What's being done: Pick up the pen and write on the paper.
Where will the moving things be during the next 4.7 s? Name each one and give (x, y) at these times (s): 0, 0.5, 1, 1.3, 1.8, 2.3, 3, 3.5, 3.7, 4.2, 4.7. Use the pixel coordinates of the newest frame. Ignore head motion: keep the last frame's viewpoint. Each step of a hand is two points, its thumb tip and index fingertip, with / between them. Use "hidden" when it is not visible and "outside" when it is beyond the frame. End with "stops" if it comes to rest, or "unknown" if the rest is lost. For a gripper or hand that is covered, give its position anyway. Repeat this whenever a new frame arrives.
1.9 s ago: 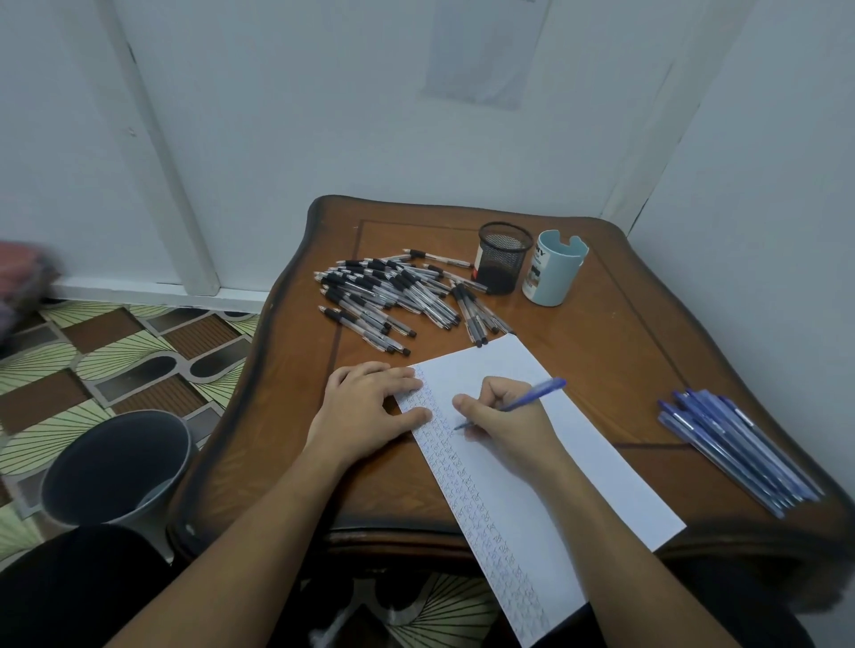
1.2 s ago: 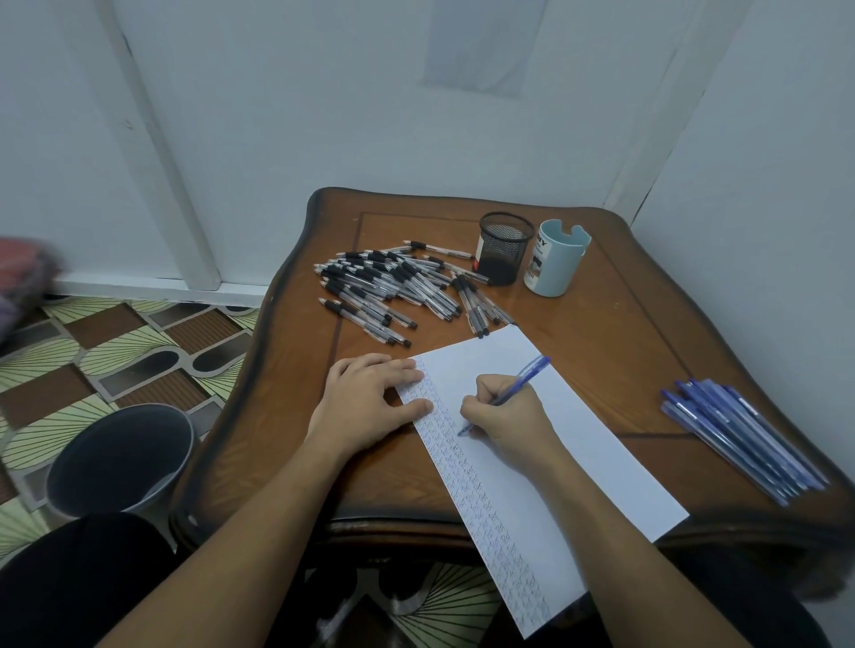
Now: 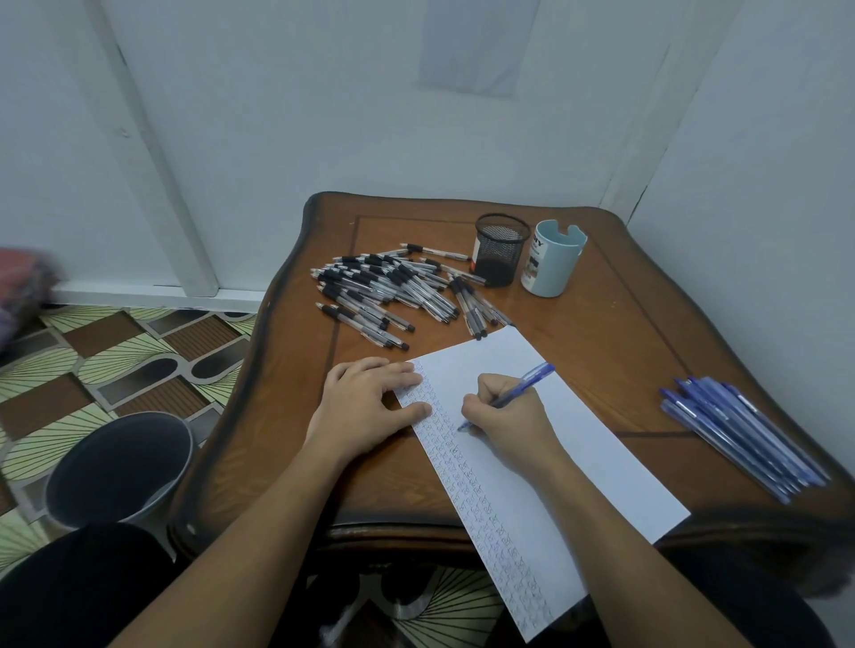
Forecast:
blue ballpoint pen: (510, 394) (530, 383) (526, 377) (658, 360) (775, 428) stops
clear pen with black grip: hidden hidden hidden hidden hidden (487, 308) (553, 309) (517, 363) (499, 364) (518, 395) (506, 396)
left hand: (431, 399)/(423, 370) (429, 401)/(423, 370) (429, 402)/(421, 372) (433, 402)/(421, 372) (431, 404)/(424, 373) (430, 402)/(423, 370) (431, 399)/(422, 369) (429, 401)/(422, 370) (430, 401)/(421, 370) (424, 436)/(429, 393) (423, 436)/(427, 396)
right hand: (464, 398)/(488, 415) (526, 340)/(500, 370) (523, 350)/(510, 351) (659, 377)/(643, 341) (739, 405)/(734, 395) (488, 318)/(491, 316) (590, 269)/(578, 263) (544, 309)/(501, 332) (517, 343)/(486, 364) (460, 381)/(473, 400) (460, 404)/(487, 420)

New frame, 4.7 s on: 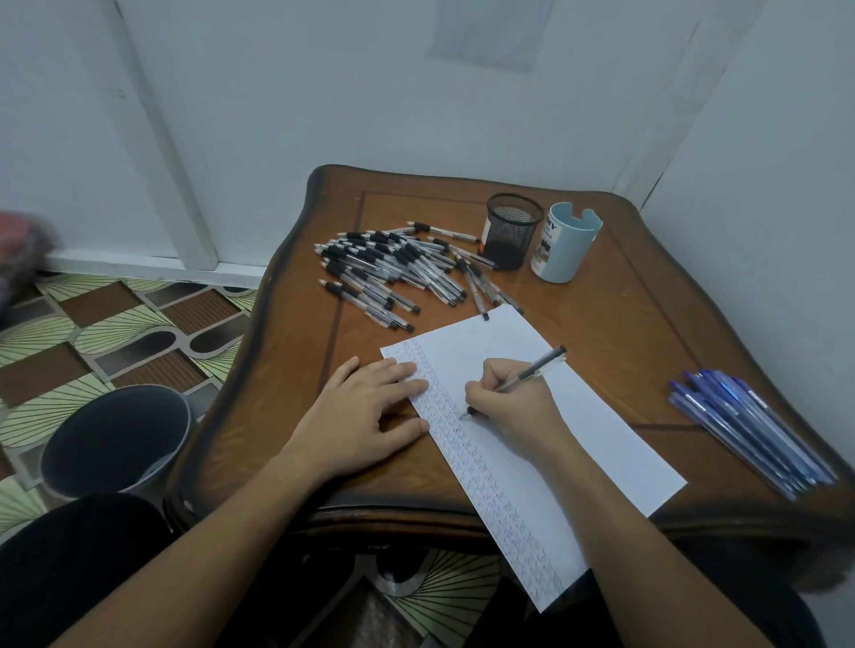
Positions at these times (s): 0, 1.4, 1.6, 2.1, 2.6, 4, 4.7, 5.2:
clear pen with black grip: (514, 382) (517, 380) (517, 381) (543, 372) (534, 357) (570, 323) stops
clear pen with black grip: hidden hidden hidden hidden hidden (556, 270) (543, 367) (521, 382)
right hand: (466, 389)/(494, 406) (470, 386)/(501, 401) (471, 388)/(503, 400) (491, 361)/(506, 384) (529, 325)/(504, 332) (594, 249)/(600, 252) (577, 313)/(502, 345) (474, 364)/(478, 383)

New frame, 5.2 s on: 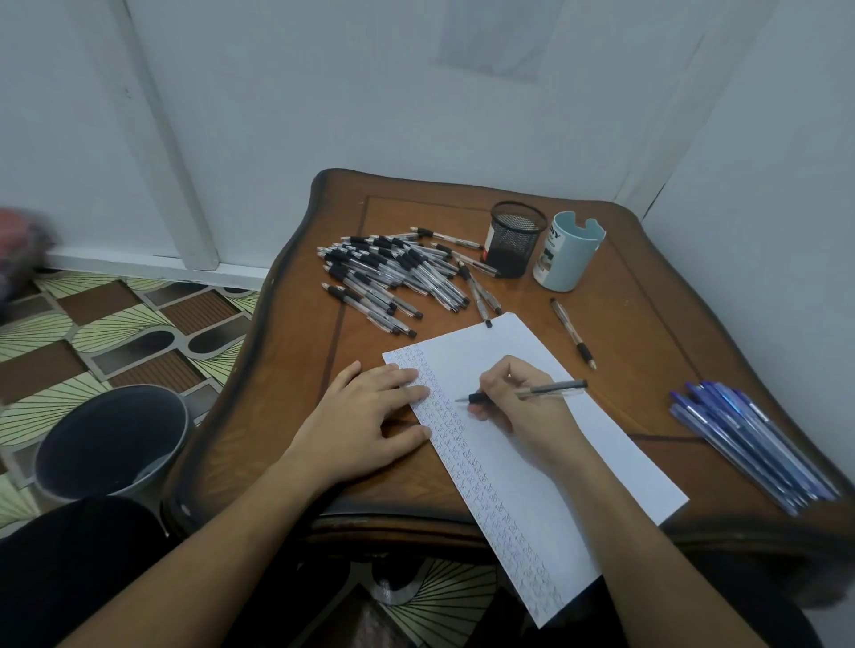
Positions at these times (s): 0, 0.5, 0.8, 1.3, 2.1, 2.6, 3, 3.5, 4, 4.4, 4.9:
clear pen with black grip: (524, 391) (523, 396) (522, 397) (524, 398) (531, 395) (539, 380) (528, 380) (590, 328) (579, 331) stops
clear pen with black grip: hidden hidden hidden hidden hidden hidden hidden (485, 288) (489, 291) (523, 269) (590, 351)
right hand: (477, 372)/(480, 392) (473, 400)/(502, 417) (477, 404)/(510, 416) (477, 401)/(509, 417) (483, 401)/(512, 415) (544, 335)/(505, 349) (523, 351)/(499, 359) (577, 314)/(583, 302) (496, 301)/(496, 308) (548, 261)/(545, 259) (575, 284)/(574, 300)

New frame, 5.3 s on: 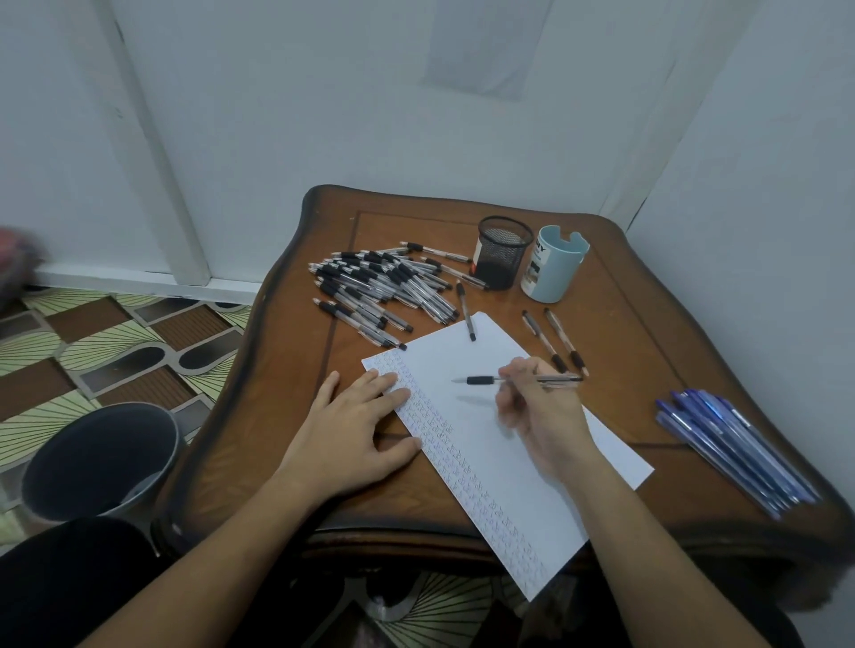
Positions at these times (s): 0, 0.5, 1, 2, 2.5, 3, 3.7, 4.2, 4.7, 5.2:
clear pen with black grip: (518, 379) (504, 397) (503, 396) (505, 395) (512, 393) (533, 385) (527, 344) (572, 339) (584, 338) (584, 338)
clear pen with black grip: (466, 311) (466, 311) (466, 311) (466, 311) (466, 311) (466, 311) (466, 311) (466, 311) (464, 307) (522, 285)
right hand: (514, 355)/(500, 379) (452, 397)/(482, 412) (457, 403)/(488, 418) (463, 401)/(491, 417) (466, 402)/(496, 416) (492, 364)/(495, 389) (524, 347)/(513, 325) (577, 325)/(567, 341) (466, 317)/(476, 321) (546, 269)/(545, 265)

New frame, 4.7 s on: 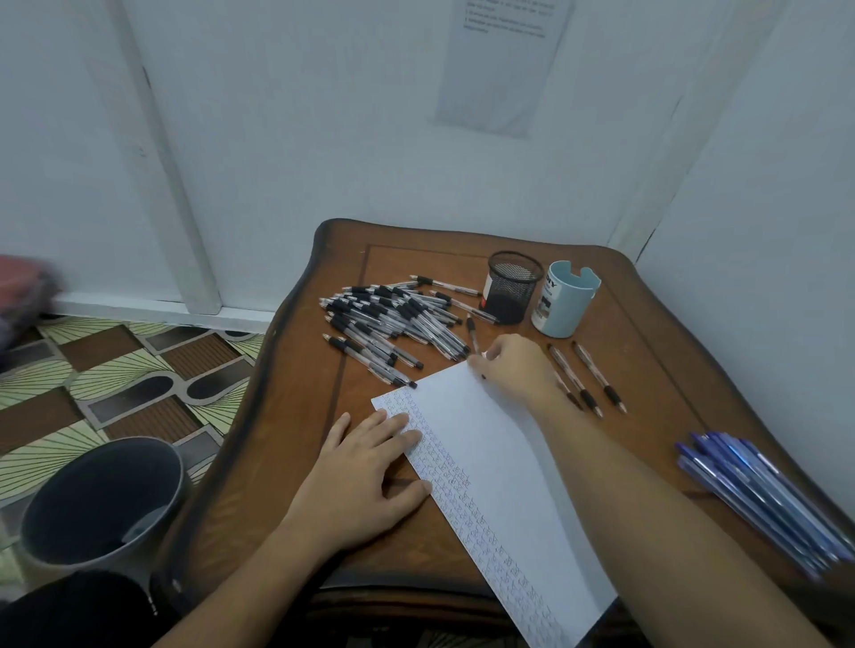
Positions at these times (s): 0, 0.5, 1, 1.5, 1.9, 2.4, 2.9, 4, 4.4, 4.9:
clear pen with black grip: (476, 345) (535, 324) (564, 414) (535, 447) (529, 451) (527, 450) (529, 449) (529, 450) (536, 435) (558, 391)
right hand: (477, 353)/(487, 358) (559, 308)/(558, 303) (544, 355)/(526, 348) (490, 424)/(495, 446) (472, 449)/(504, 473) (475, 456)/(509, 472) (475, 455)/(511, 472) (482, 449)/(511, 470) (536, 385)/(504, 402) (555, 376)/(546, 356)

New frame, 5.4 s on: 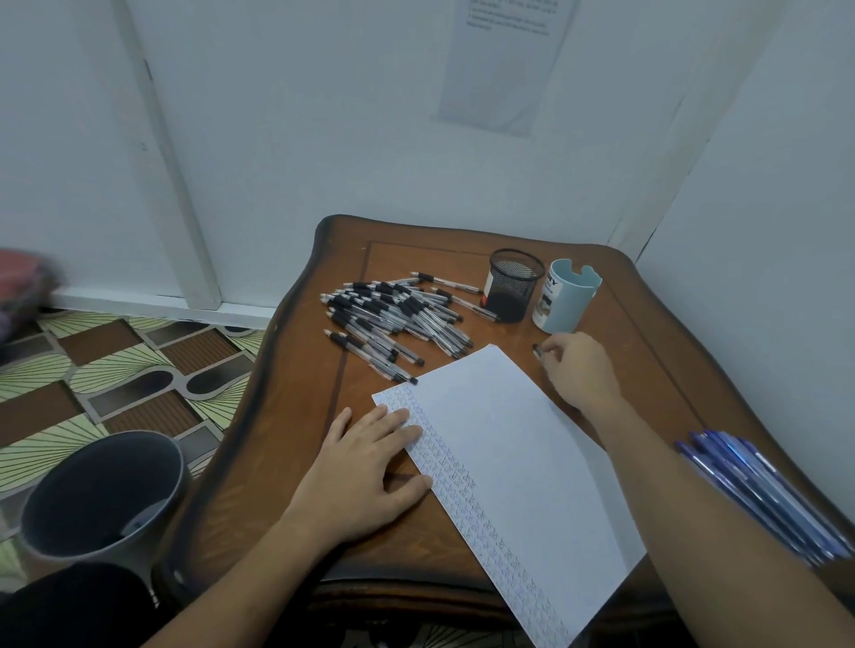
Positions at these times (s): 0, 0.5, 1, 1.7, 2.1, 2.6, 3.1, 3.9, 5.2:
clear pen with black grip: hidden (450, 334) (550, 368) (533, 433) (526, 441) (523, 442) (522, 441) (522, 441) (545, 428)
right hand: (546, 349)/(542, 346) (463, 340)/(460, 340) (564, 303)/(555, 299) (491, 407)/(489, 428) (473, 448)/(508, 466) (474, 452)/(512, 466) (475, 448)/(509, 467) (476, 450)/(511, 466) (523, 386)/(507, 418)

